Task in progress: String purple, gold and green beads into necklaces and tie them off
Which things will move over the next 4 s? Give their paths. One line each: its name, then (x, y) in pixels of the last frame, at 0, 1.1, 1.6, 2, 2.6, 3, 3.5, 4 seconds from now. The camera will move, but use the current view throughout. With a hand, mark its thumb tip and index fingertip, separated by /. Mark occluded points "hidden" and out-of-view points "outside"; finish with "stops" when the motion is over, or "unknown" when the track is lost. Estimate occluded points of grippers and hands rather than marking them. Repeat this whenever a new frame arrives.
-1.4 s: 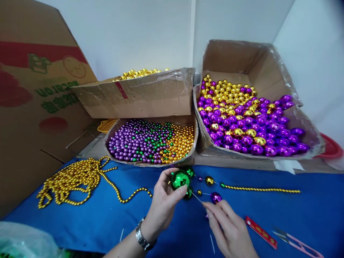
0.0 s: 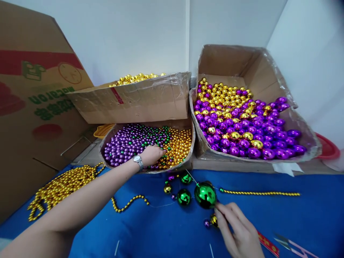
large green bead: (205, 195) (202, 194) (204, 191) (204, 192) (203, 195) (213, 226) (225, 240) (240, 242)
small gold bead: hidden hidden (181, 158) (184, 165) (185, 167) (206, 214) hidden hidden
beading needle: (192, 178) (189, 177) (190, 172) (191, 175) (192, 178) (210, 184) (243, 194) (302, 211)
partly strung bead necklace: (185, 188) (186, 187) (188, 188) (188, 189) (188, 188) (212, 191) (215, 191) (214, 193)
left hand: (157, 157)/(161, 157) (178, 154)/(177, 152) (180, 157)/(181, 155) (183, 165)/(184, 161) (184, 166)/(182, 164) (204, 210)/(205, 210) (225, 213)/(228, 214) outside/(255, 253)
right hand: (219, 217)/(213, 208) (217, 215)/(209, 207) (219, 212)/(211, 204) (221, 215)/(212, 207) (220, 217)/(211, 207) (222, 239)/(216, 239) (235, 234)/(226, 218) (289, 228)/(272, 219)

